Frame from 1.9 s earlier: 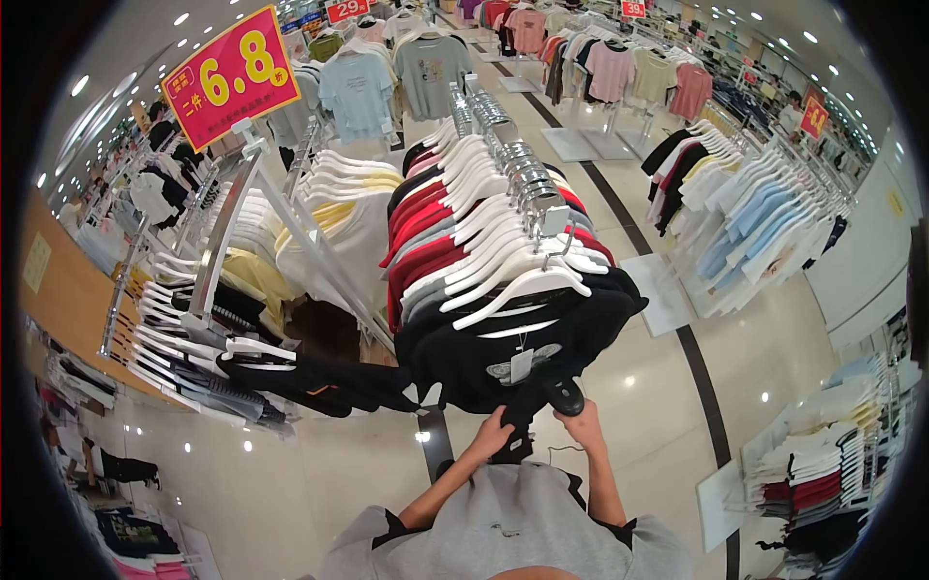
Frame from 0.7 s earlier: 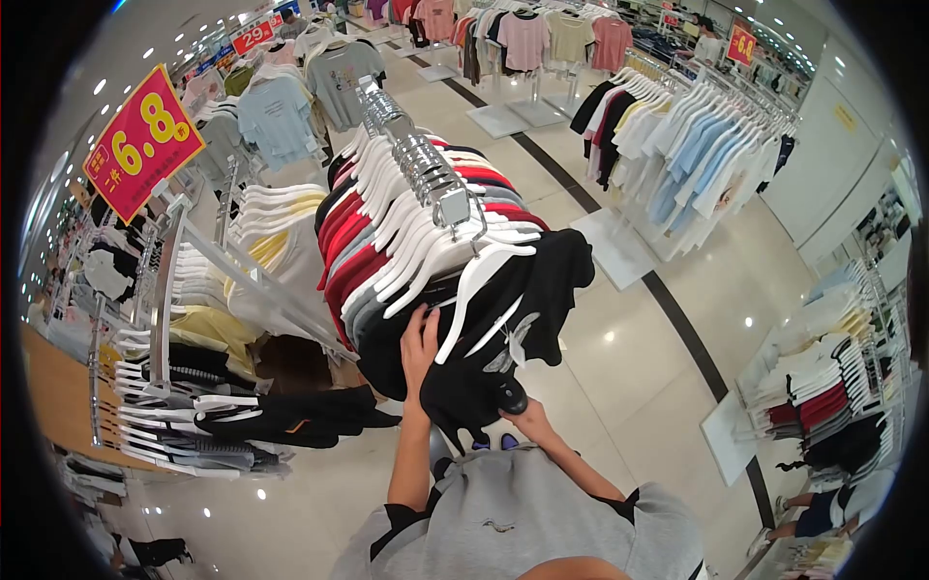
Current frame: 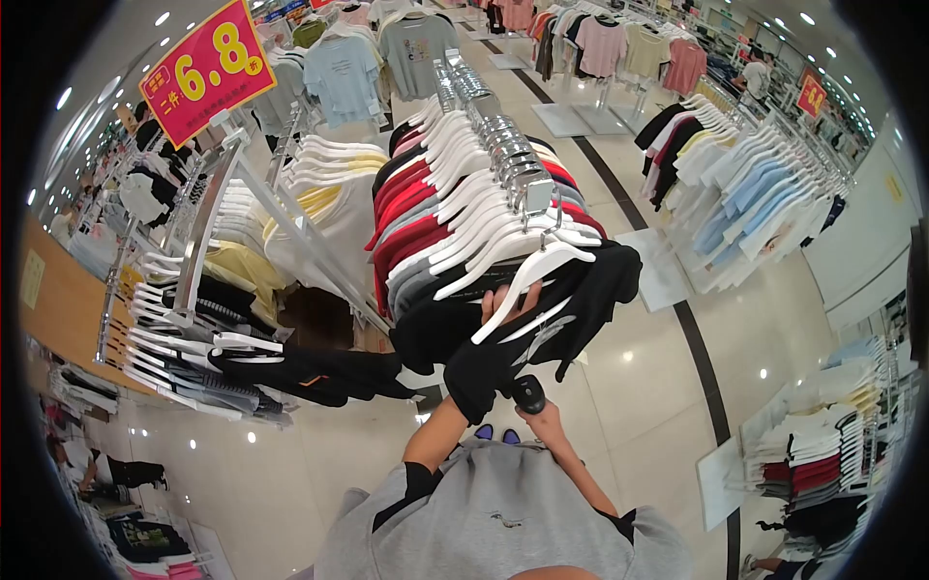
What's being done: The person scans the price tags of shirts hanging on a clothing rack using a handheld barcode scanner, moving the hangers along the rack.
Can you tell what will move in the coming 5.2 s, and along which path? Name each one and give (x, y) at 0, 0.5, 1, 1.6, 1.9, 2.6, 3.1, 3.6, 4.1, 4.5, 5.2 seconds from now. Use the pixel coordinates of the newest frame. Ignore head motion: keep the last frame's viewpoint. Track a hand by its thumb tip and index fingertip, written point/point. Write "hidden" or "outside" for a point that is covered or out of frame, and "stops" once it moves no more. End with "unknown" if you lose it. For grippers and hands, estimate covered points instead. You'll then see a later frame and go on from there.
black handheld barcode scanner: (528, 393) (525, 397) (518, 395) (573, 353) (538, 344) (562, 375) (532, 383) (489, 365) (383, 400) (250, 418) (385, 425)
black T-shirt with grey print on a hanger: (534, 331) (519, 351) (524, 335) (525, 337) (508, 337) (505, 322) (509, 333) stops
left hand: (535, 317)/(535, 286) (458, 301)/(445, 284) (461, 343)/(454, 334) (453, 397)/(454, 394) (492, 395)/(484, 371) (523, 336)/(512, 334) (520, 374)/(520, 356) (431, 427)/(436, 424) (335, 428)/(335, 421) (213, 425)/(213, 421) (226, 317)/(228, 309)
right hand: (518, 410)/(525, 405) (516, 414)/(522, 409) (508, 410)/(515, 410) (550, 359)/(556, 363) (521, 364)/(538, 333) (544, 386)/(548, 385) (524, 397)/(526, 390) (477, 380)/(484, 373) (378, 414)/(385, 409) (250, 432)/(255, 420) (369, 428)/(373, 427)

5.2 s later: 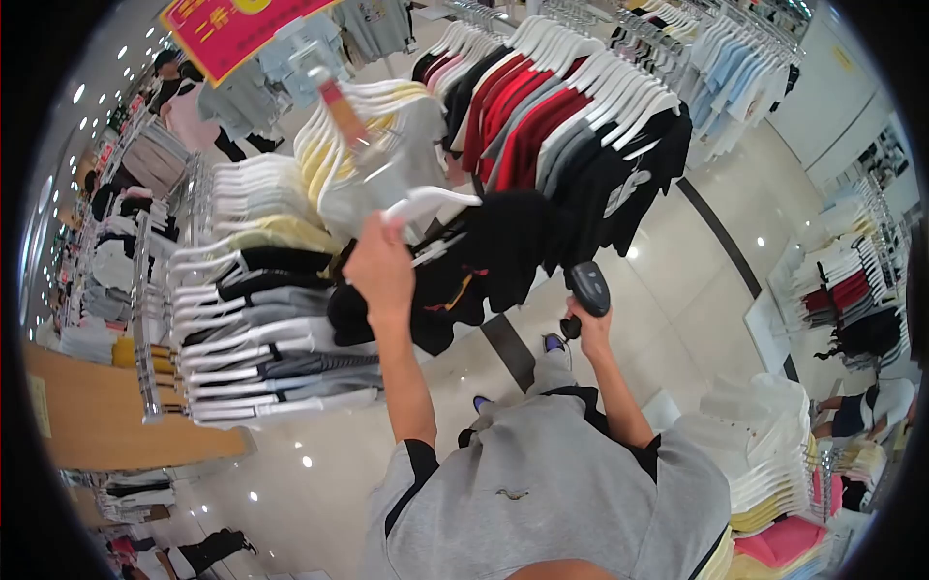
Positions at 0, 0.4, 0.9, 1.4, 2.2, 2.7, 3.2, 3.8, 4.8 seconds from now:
black handheld barcode scanner: (588, 289) (651, 192) (676, 128) (674, 167) (655, 132) (669, 127) (694, 155) (618, 212) (658, 143)
black T-shirt with grey print on a hanger: (627, 191) (627, 191) (613, 192) (609, 213) (421, 216) (410, 201) (411, 193) (433, 122) (433, 122)
black T-shirt with colourful print on a hanger: (457, 283) (432, 207) (412, 158) (428, 108) stops
black T-shirt with colourful print on a hanger: hidden hidden hidden (689, 107) (628, 169) (635, 175) (644, 191) (583, 250) (443, 231)
black T-shirt with colourful print on a hanger: hidden hidden hidden hidden hidden hidden (647, 133) (647, 133) (670, 153)
left hand: (395, 217)/(383, 216) (349, 109)/(350, 119) (398, 136)/(381, 132) (628, 152)/(618, 142) (350, 163)/(341, 172) (345, 160)/(336, 168) (342, 135)/(322, 126) (583, 197)/(580, 179) (346, 181)/(333, 187)
right hand: (572, 301)/(572, 300) (635, 202)/(636, 184) (659, 136)/(651, 110) (664, 192)/(655, 147) (639, 147)/(638, 122) (654, 143)/(647, 113) (684, 174)/(663, 135) (618, 238)/(604, 188) (645, 158)/(643, 126)

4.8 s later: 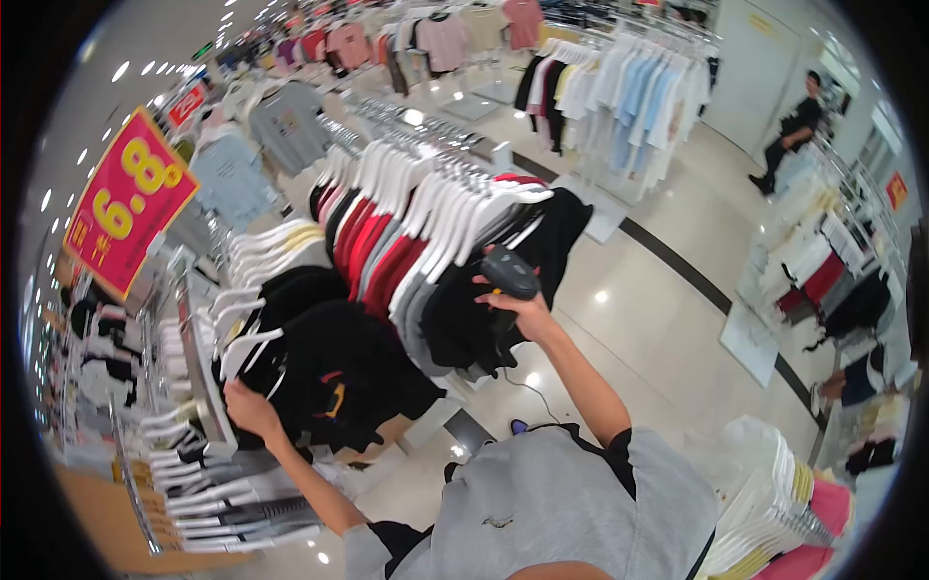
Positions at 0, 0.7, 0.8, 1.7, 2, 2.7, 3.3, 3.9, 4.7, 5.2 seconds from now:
black handheld barcode scanner: (509, 273) (488, 258) (492, 256) (493, 340) (483, 339) (499, 304) (578, 226) (553, 273) (574, 303) (553, 301)
black T-shirt with colourful print on a hanger: (341, 389) (310, 321) stops
black T-shirt with colourful print on a hanger: (515, 290) (510, 282) (511, 281) (359, 387) (332, 396) (324, 385) stops
grey T-shirt on a hanger: (412, 319) (412, 319) (412, 319) (412, 319) (412, 319) (412, 319) (542, 206) (480, 305) (500, 299) (501, 291)
left hand: (235, 380)/(230, 381) (361, 373)/(350, 363) (390, 361)/(381, 351) (244, 386)/(233, 381) (238, 391)/(229, 385) (236, 385)/(214, 369) (479, 286)/(462, 273) (527, 321)/(505, 312) (549, 310)/(547, 311) (527, 303)/(532, 302)
right hand: (491, 301)/(490, 254) (470, 286)/(469, 260) (474, 285)/(474, 261) (482, 372)/(477, 356) (474, 368)/(471, 353) (487, 327)/(484, 310) (570, 237)/(583, 206) (554, 295)/(548, 280) (584, 320)/(572, 305) (557, 315)/(550, 309)

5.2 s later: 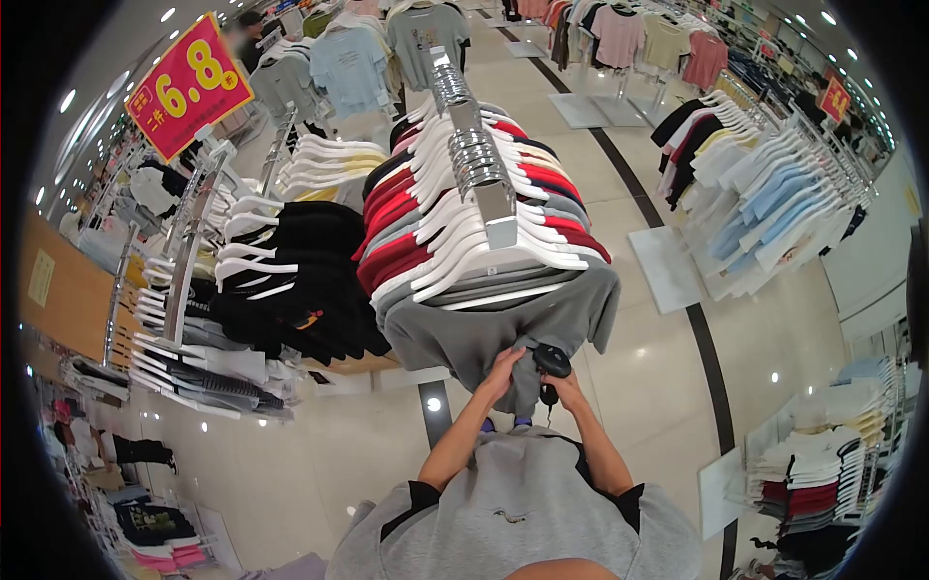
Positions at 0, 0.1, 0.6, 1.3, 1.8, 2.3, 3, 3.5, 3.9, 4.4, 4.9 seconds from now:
black handheld barcode scanner: (550, 362) (548, 362) (538, 359) (553, 362) (539, 369) (526, 395) (528, 392) (572, 383) (574, 393) (552, 393) (537, 397)
grey T-shirt on a hanger: (496, 331) (497, 329) (500, 327) (498, 331) (496, 327) (500, 326) (500, 325) (498, 337) (509, 357) (471, 392) (401, 401)
left hand: (523, 350)/(530, 351) (520, 353)/(527, 351) (515, 362)/(519, 359) (512, 355)/(518, 355) (516, 370)/(523, 369) (507, 379)/(511, 368) (495, 364)/(508, 351) (518, 338)/(507, 302) (508, 269)/(520, 267) (477, 298)/(503, 295) (278, 341)/(304, 333)
right hand: (543, 379)/(543, 367) (539, 380)/(540, 368) (524, 374)/(524, 362) (541, 374)/(546, 366) (531, 383)/(538, 370) (521, 415)/(525, 407) (525, 409)/(530, 405) (559, 399)/(563, 401) (563, 404)/(565, 405) (542, 406)/(546, 406) (530, 409)/(533, 408)

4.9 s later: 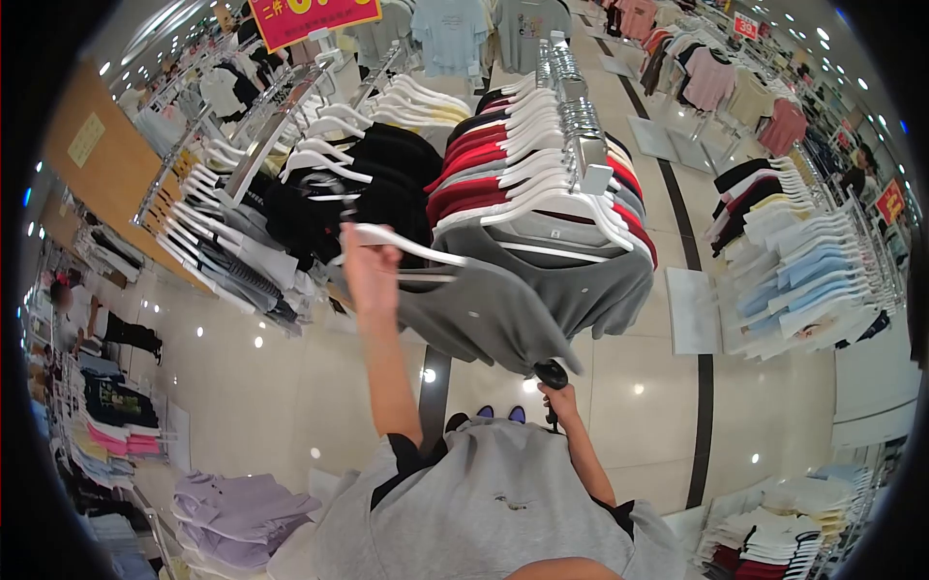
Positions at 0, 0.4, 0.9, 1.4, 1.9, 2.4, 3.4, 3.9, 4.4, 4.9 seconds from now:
black handheld barcode scanner: (550, 376) (556, 376) (555, 375) (554, 374) (572, 362) (555, 371) (567, 392) (562, 384) (619, 323) (586, 306)
grey T-shirt on a hanger: (450, 312) (353, 271) (346, 255) (389, 216) stops
grey T-shirt on a hanger: (559, 283) (559, 283) (559, 283) (559, 283) (560, 283) (547, 311) (341, 263) stops
white lettered T-shirt on a hanger: hidden hidden hidden hidden hidden (586, 271) (586, 271) (586, 271) (586, 271) (542, 287)
left hand: (342, 228)/(370, 229) (261, 187)/(281, 187) (269, 177)/(290, 175) (395, 214)/(395, 213) (562, 209)/(573, 210) (491, 237)/(519, 241) (258, 196)/(276, 196) (524, 253)/(524, 247) (591, 278)/(593, 252) (541, 332)/(538, 313)
right hand: (540, 385)/(543, 386) (545, 387)/(546, 386) (545, 386)/(546, 386) (543, 383)/(544, 384) (559, 371)/(560, 373) (547, 381)/(555, 377) (558, 401)/(563, 406) (553, 393)/(558, 397) (604, 330)/(619, 315) (572, 315)/(575, 307)

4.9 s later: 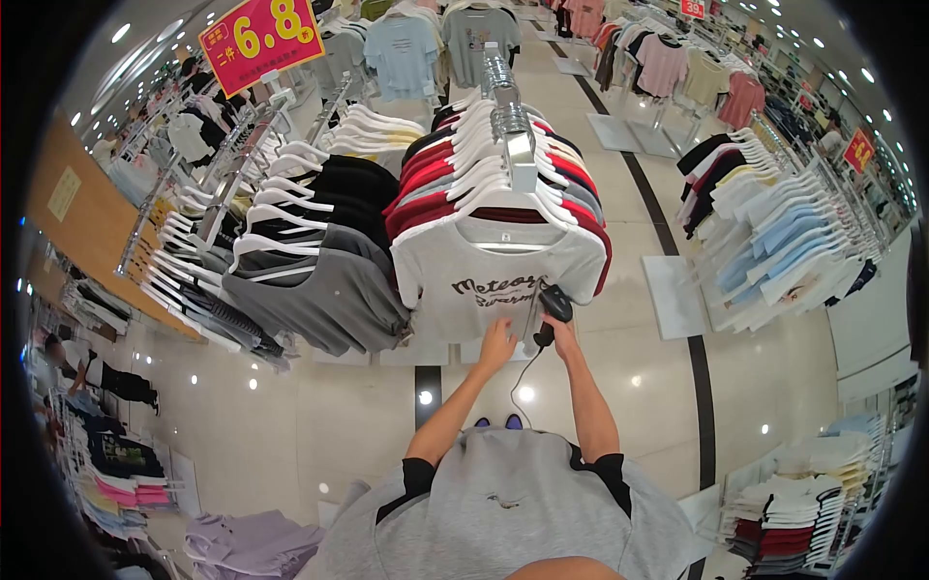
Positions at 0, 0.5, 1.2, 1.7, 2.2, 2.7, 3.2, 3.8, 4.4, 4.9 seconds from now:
black handheld barcode scanner: (556, 304) (552, 350) (537, 381) (547, 359) (541, 367) (543, 356) (523, 372) (553, 375) (542, 376) (540, 378)
white lettered T-shirt on a hanger: (499, 290) (502, 295) (513, 294) (513, 291) (513, 287) (512, 284) (507, 284) (497, 278) (483, 292) (474, 288)
left hand: (515, 335)/(510, 318) (537, 368)/(514, 348) (529, 365)/(515, 362) (524, 367)/(523, 368) (517, 367)/(518, 360) (516, 350)/(523, 355) (492, 327)/(510, 329) (505, 201)/(520, 196) (510, 200)/(531, 219) (500, 199)/(528, 198)
right hand: (543, 315)/(546, 307) (535, 366)/(539, 351) (534, 397)/(536, 382) (535, 380)/(539, 369) (538, 380)/(540, 373) (534, 373)/(536, 370) (518, 389)/(525, 389) (543, 386)/(549, 393) (533, 391)/(539, 394) (533, 391)/(540, 395)

